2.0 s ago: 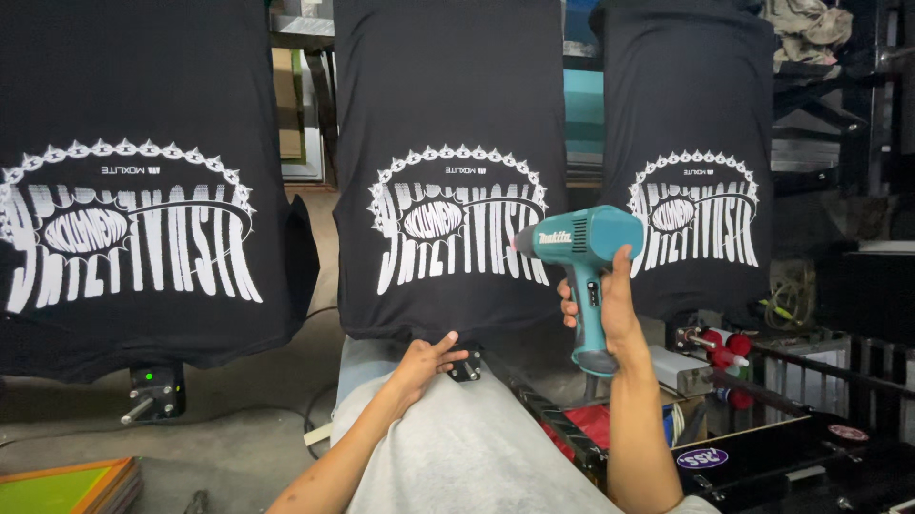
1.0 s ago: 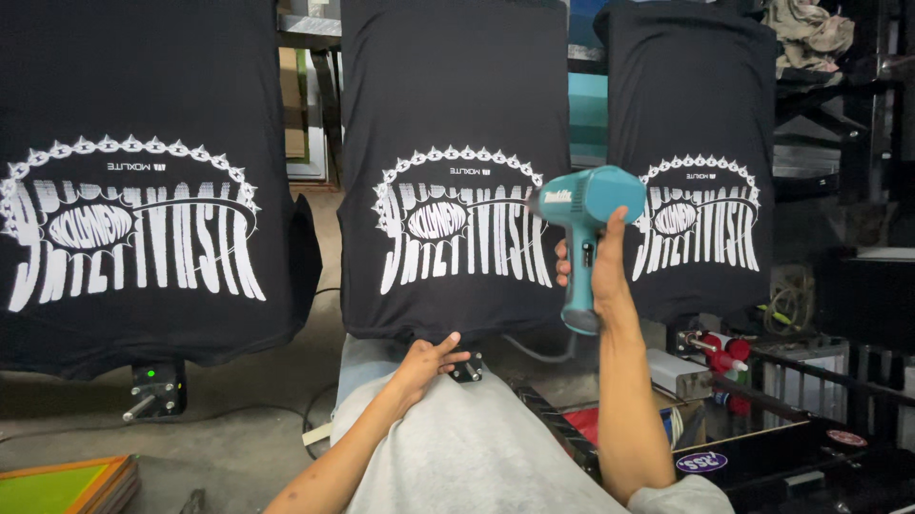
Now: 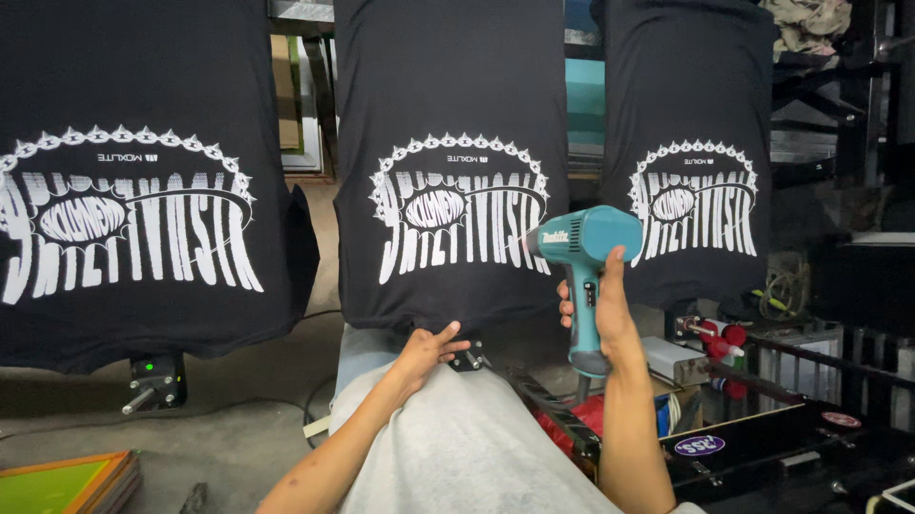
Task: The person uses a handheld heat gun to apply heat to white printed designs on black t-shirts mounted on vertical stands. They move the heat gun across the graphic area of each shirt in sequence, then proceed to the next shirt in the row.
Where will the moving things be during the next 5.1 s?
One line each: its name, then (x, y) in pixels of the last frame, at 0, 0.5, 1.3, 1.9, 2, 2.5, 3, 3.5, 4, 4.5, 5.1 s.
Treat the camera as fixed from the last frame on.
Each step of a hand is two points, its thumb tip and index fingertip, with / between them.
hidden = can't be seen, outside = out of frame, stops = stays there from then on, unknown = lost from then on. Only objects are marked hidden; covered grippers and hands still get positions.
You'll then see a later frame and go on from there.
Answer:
teal Makita heat gun: (585, 253) (586, 272) (577, 266) (577, 249) (577, 245) (578, 272) (577, 241) (578, 214) (576, 189) (571, 175) (568, 193)
right hand: (626, 243)/(560, 282) (627, 265)/(563, 308) (625, 257)/(555, 301) (624, 240)/(557, 278) (626, 235)/(556, 274) (625, 263)/(560, 299) (624, 233)/(557, 269) (623, 207)/(554, 240) (622, 182)/(550, 211) (618, 167)/(546, 197) (612, 185)/(545, 216)

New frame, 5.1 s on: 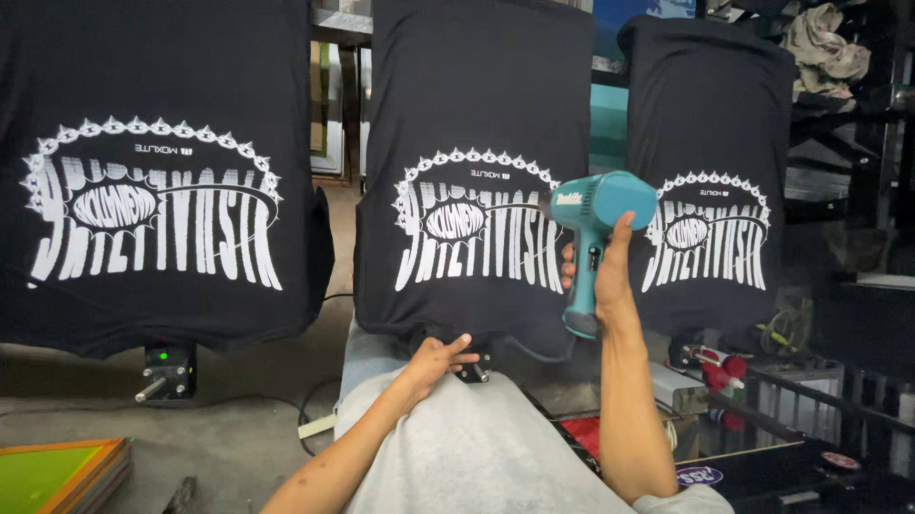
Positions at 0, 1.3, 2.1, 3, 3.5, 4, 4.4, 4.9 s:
teal Makita heat gun: (593, 217) (581, 289) (578, 277) (583, 241) (582, 223) (585, 205) (576, 210) (568, 208)
right hand: (638, 214)/(567, 238) (628, 283)/(561, 324) (629, 269)/(556, 305) (636, 231)/(561, 262) (635, 216)/(558, 247) (634, 202)/(559, 231) (630, 201)/(553, 239) (616, 206)/(543, 244)

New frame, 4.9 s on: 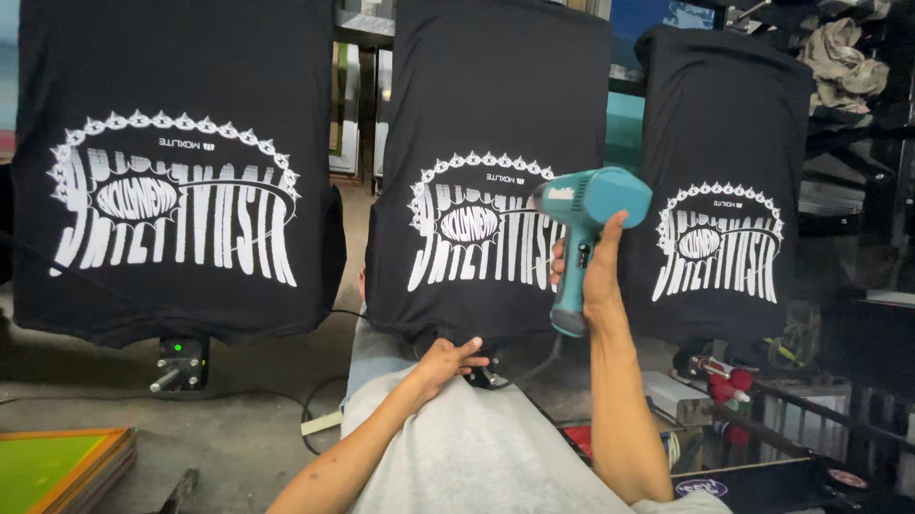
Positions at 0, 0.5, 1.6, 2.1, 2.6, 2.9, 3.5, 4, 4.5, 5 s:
teal Makita heat gun: (586, 214) (578, 231) (572, 274) (569, 300) (570, 271) (572, 250) (571, 219) (566, 262) (558, 298) (549, 288)
right hand: (636, 214)/(559, 249) (632, 221)/(557, 256) (623, 267)/(549, 302) (616, 298)/(544, 336) (620, 261)/(545, 300) (619, 242)/(549, 275) (621, 219)/(542, 243) (613, 258)/(540, 299) (604, 299)/(534, 339) (597, 284)/(528, 327)

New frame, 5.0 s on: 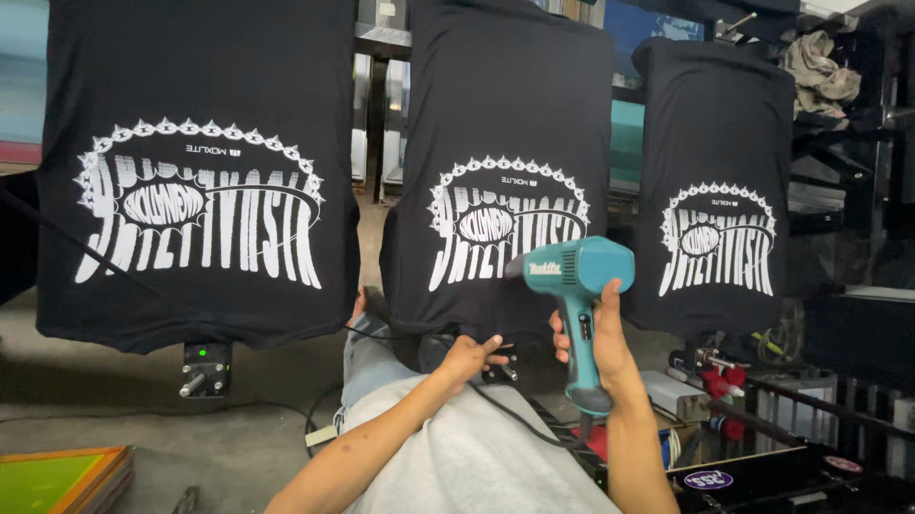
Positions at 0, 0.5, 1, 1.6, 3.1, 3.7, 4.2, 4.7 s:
teal Makita heat gun: (575, 283) (579, 245) (582, 219) (571, 219) (559, 208) (557, 242) (556, 263) (557, 272)
right hand: (622, 277)/(554, 322) (632, 232)/(561, 274) (637, 209)/(560, 244) (621, 210)/(549, 248) (603, 202)/(535, 246) (601, 226)/(538, 275) (598, 251)/(541, 297) (596, 269)/(540, 321)

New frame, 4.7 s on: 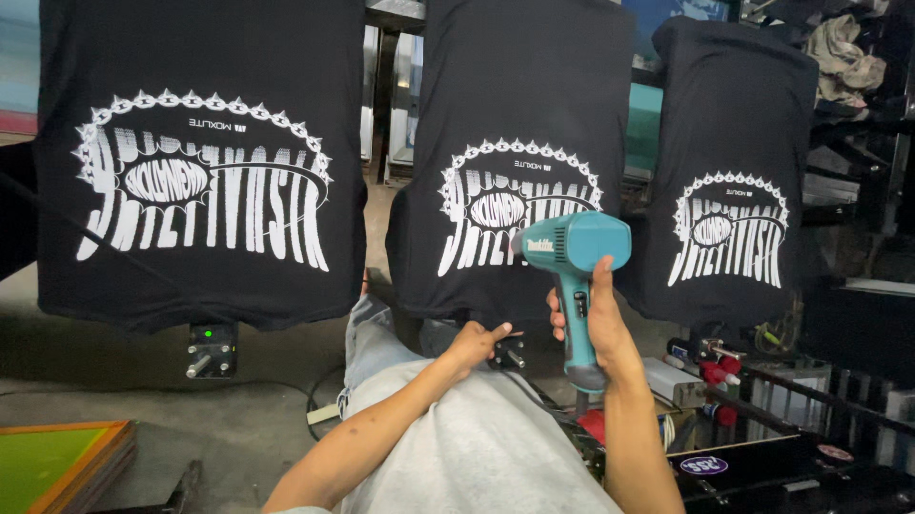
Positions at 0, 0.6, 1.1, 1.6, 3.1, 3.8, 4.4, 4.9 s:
teal Makita heat gun: (570, 260) (578, 257) (566, 270) (564, 267) (543, 277) (546, 247) (533, 268) (529, 269)
left hand: (508, 328)/(495, 349) (493, 342)/(497, 335) (475, 320)/(480, 335) (460, 330)/(455, 335) (409, 333)/(412, 325) (402, 325)/(407, 325) (393, 318)/(397, 320) (389, 317)/(389, 319)
right hand: (612, 258)/(551, 309) (624, 256)/(554, 300) (613, 266)/(548, 314) (601, 271)/(538, 315) (584, 272)/(523, 320) (591, 242)/(522, 280) (572, 267)/(509, 311) (569, 268)/(505, 309)

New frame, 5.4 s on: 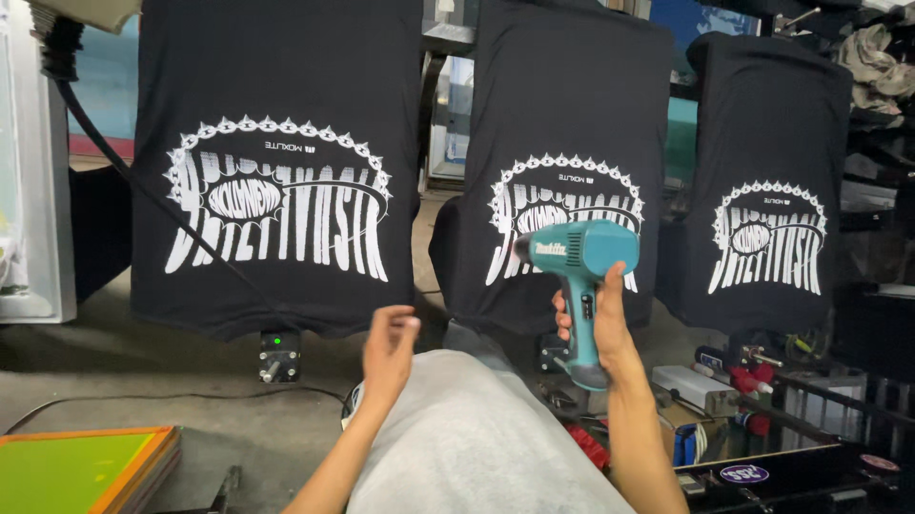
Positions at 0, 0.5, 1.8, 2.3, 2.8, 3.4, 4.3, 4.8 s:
teal Makita heat gun: (578, 266) (577, 288) (568, 267) (567, 257) (561, 243) (547, 243) (548, 275) (541, 285)
left hand: (414, 322)/(408, 314) (304, 379)/(272, 374) (224, 377)/(259, 361) (220, 378)/(263, 353) (216, 376)/(265, 343) (207, 375)/(262, 344) stops
right hand: (630, 258)/(559, 299) (611, 290)/(556, 333) (612, 266)/(546, 291) (610, 256)/(543, 272) (596, 244)/(536, 270) (583, 241)/(528, 276) (593, 267)/(531, 318) (578, 283)/(525, 334)

